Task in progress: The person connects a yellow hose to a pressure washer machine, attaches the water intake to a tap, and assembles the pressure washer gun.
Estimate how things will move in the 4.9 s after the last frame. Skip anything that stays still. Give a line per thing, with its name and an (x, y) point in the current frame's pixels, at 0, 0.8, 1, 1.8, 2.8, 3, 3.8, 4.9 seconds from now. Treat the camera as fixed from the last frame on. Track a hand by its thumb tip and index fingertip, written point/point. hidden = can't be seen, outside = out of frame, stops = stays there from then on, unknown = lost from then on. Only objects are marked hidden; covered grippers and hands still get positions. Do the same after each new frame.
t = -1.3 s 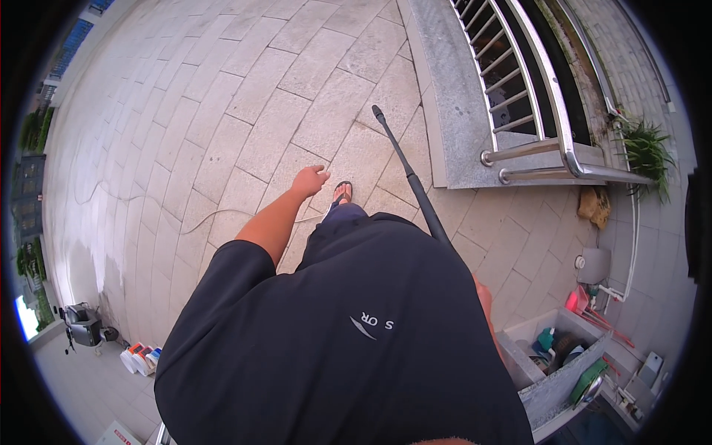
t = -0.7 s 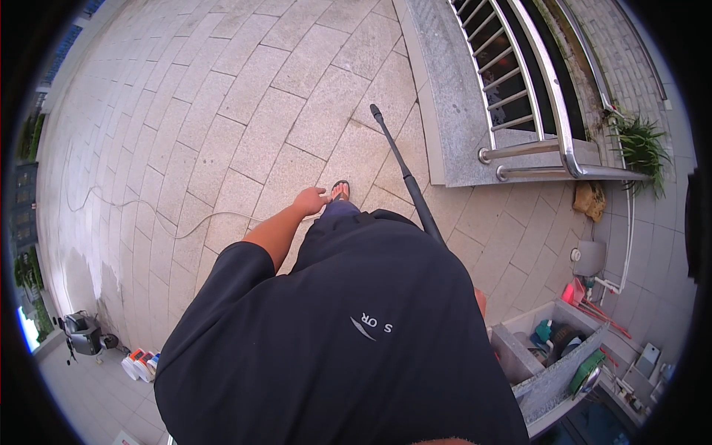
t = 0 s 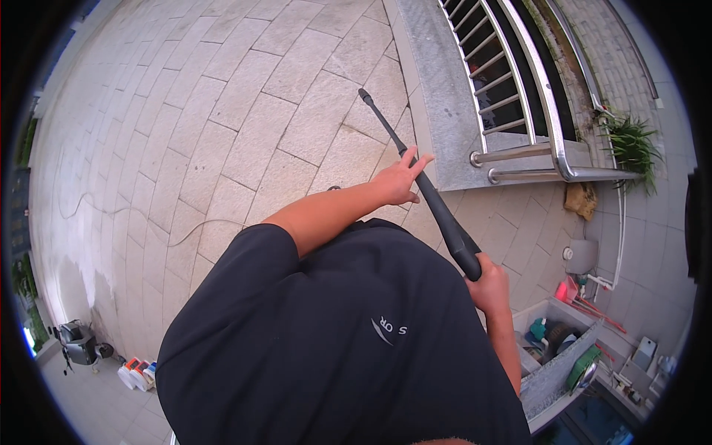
black pressure washer gun: (428, 190) (409, 175) (408, 171) (407, 170) (420, 183) stops
left hand: (416, 193)/(426, 158) (398, 157)/(405, 145) (397, 153)/(404, 143) (395, 154)/(403, 142) (409, 168)/(418, 157) (408, 168)/(416, 157) (410, 169)/(420, 160) (409, 164)/(419, 153)
right hand: (466, 275)/(474, 260) (447, 240)/(452, 225) (443, 236)/(451, 221) (443, 234)/(452, 219) (448, 250)/(457, 237) stops

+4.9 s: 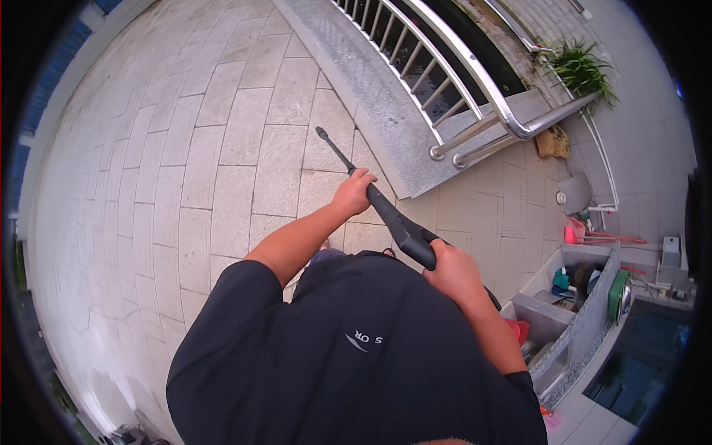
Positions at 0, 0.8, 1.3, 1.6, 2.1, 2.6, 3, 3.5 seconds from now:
black pressure washer gun: (384, 208) (386, 197) (384, 198) (382, 197) (376, 193) stops
left hand: (371, 192)/(375, 178) (374, 179)/(379, 166) (371, 180)/(377, 166) (369, 179)/(375, 165) (361, 177)/(366, 163) (358, 173)/(363, 157) (355, 177)/(361, 162) (359, 171)/(364, 157)

